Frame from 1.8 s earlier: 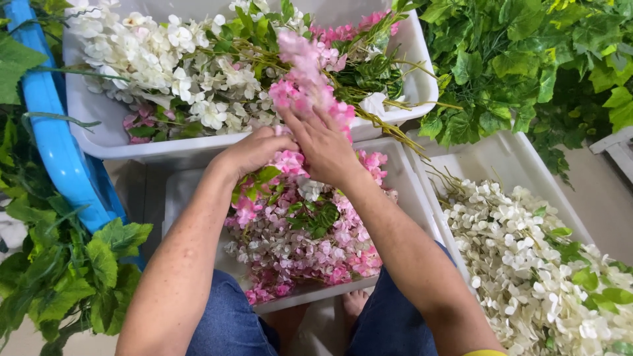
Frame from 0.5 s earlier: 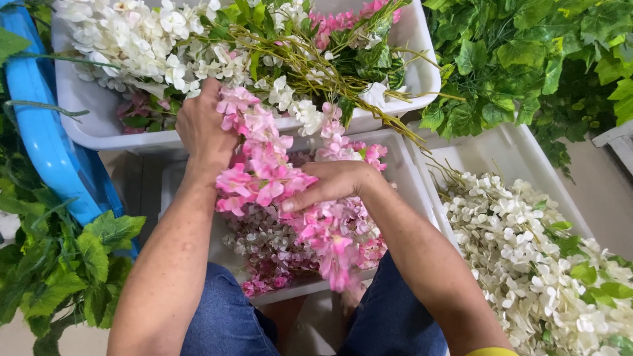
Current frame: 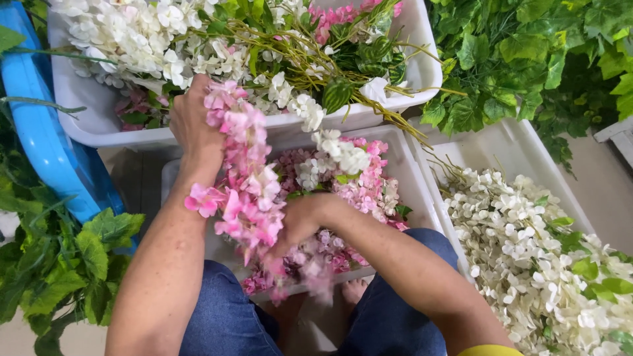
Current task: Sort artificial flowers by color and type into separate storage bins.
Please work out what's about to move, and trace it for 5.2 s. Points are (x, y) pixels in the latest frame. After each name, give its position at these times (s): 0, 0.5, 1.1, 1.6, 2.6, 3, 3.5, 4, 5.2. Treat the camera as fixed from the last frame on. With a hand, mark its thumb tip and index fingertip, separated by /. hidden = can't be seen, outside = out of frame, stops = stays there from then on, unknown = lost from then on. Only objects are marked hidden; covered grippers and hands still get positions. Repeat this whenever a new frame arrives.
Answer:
pink artificial flower stem: (247, 178) (267, 121) (282, 110) (276, 104) (277, 118) (319, 199) (335, 228) (332, 231) (317, 204)
left hand: (232, 93)/(220, 104) (232, 89)/(229, 82) (306, 128)/(284, 95) (304, 107)/(272, 59) (288, 124)/(285, 87) (282, 182)/(308, 145) (276, 178)/(272, 155) (257, 209)/(269, 179) (306, 233)/(295, 205)
right hand: (269, 269)/(293, 245) (307, 154)/(314, 76) (305, 128)/(312, 101) (285, 136)/(286, 132) (324, 120)/(377, 66) (344, 134)/(342, 130) (392, 172)/(381, 170) (379, 209)/(367, 191) (355, 225)/(350, 194)

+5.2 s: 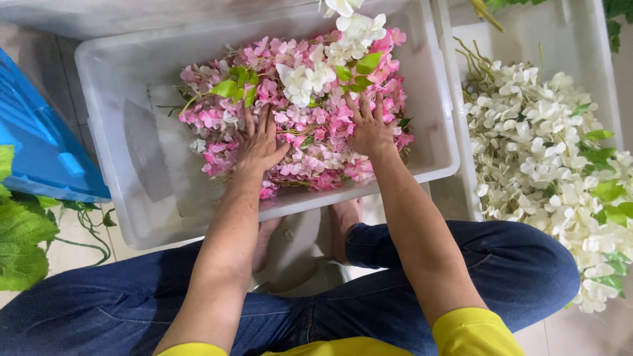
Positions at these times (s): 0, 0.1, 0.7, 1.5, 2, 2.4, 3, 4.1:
pink artificial flower stem: (302, 117) (303, 118) (307, 136) (301, 142) stops
white artificial flower sprig: (336, 51) (336, 51) (336, 51) (345, 49) (342, 24) outside hidden hidden
left hand: (289, 147)/(273, 111) (288, 149)/(273, 115) (284, 175)/(272, 130) (322, 110)/(305, 82) (306, 57)/(311, 49) outside outside outside
right hand: (351, 137)/(346, 97) (350, 141)/(347, 98) (365, 148)/(361, 129) (348, 116)/(366, 91) (331, 89)/(324, 49) (311, 51)/(320, 50) outside outside

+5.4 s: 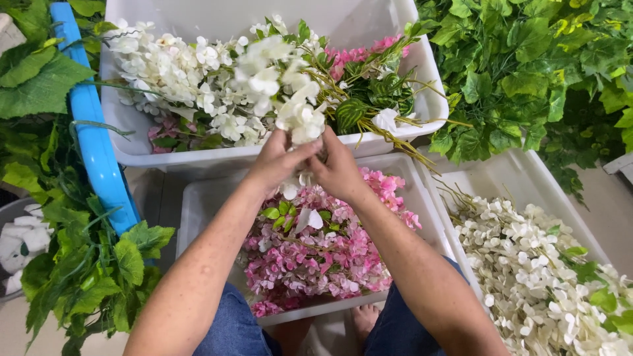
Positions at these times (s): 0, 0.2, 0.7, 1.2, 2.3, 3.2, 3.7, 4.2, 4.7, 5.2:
white artificial flower sprig: (289, 104) (297, 90) (314, 133) (310, 145) (393, 140) outside (581, 331) (576, 333) (624, 338) hidden
left hand: (326, 141)/(310, 131) (298, 134)/(297, 124) (307, 159)/(311, 144) (286, 157)/(294, 126) (336, 122)/(353, 84) (605, 244)/outside (547, 327)/(577, 310) (539, 331)/(567, 313) (632, 336)/outside outside
right hand: (302, 163)/(301, 138) (296, 171)/(298, 144) (322, 138)/(299, 112) (331, 159)/(325, 117) (448, 143)/(444, 104) outside (570, 353)/(600, 332) (557, 349)/(589, 334) outside outside

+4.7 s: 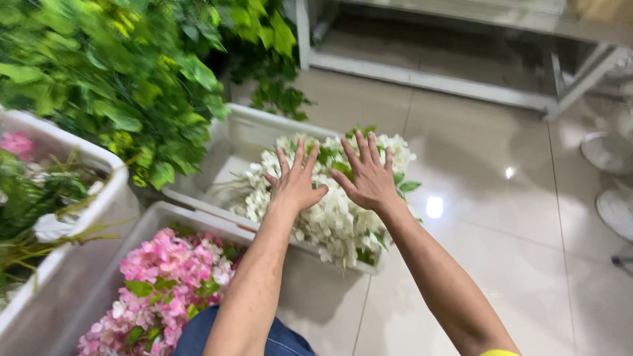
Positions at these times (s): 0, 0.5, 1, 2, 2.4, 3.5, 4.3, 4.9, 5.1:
left hand: (325, 189)/(316, 148) (232, 157)/(204, 106) outside outside outside outside outside outside (3, 355)/(19, 344)
right hand: (330, 171)/(342, 141) (247, 144)/(256, 99) outside (11, 278)/outside outside outside outside outside outside

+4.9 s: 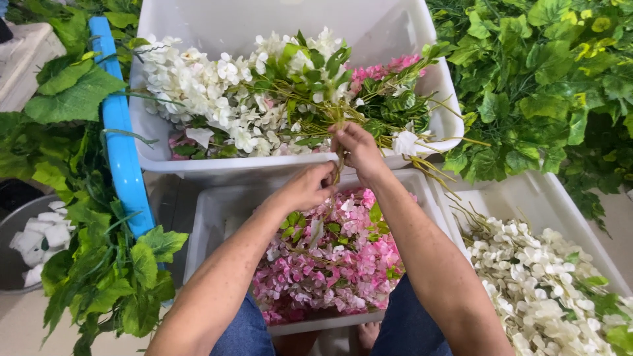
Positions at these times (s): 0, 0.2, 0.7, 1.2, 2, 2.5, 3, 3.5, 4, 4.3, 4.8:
white flower stem with green leaves: (315, 84) (305, 78) (288, 85) (320, 96) (298, 112) (317, 122) (304, 135) (304, 160) (321, 168) (318, 192) (318, 185)
left hand: (336, 193)/(331, 186) (343, 186)/(341, 185) (308, 151)/(314, 151) (339, 194)/(342, 193) (305, 160)/(304, 157) (329, 189)/(329, 191) (336, 149)/(315, 163) (303, 169)/(299, 154) (317, 205)/(320, 204) (316, 186)/(321, 166) (306, 177)/(311, 159)
right hand: (339, 131)/(331, 129) (328, 148)/(324, 148) (310, 191)/(308, 185) (326, 140)/(327, 147) (302, 193)/(311, 198) (317, 142)/(314, 156) (309, 190)/(308, 179) (299, 183)/(305, 175) (325, 169)/(322, 148) (330, 184)/(330, 185) (336, 152)/(334, 155)

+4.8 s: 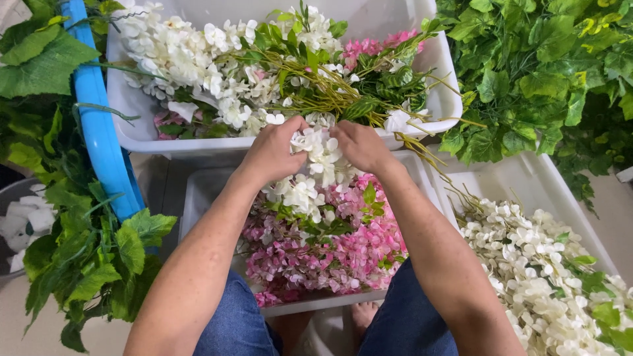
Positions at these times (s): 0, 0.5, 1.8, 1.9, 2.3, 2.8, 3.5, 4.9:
white flower stem with green leaves: (315, 168) (308, 141) (331, 88) (332, 89) (321, 95) (316, 98) (315, 100) (358, 88)
left hand: (302, 160)/(307, 141) (303, 133)/(297, 90) (335, 58)/(310, 24) (329, 72)/(310, 33) (319, 101)/(284, 58) (325, 115)/(311, 103) (326, 127)/(313, 111) (354, 191)/(330, 146)
right hand: (334, 134)/(331, 137) (302, 158)/(303, 142) (293, 162)/(301, 160) (301, 156)/(298, 138) (316, 156)/(301, 129) (315, 145)/(312, 127) (310, 148)/(304, 131) (327, 125)/(329, 113)

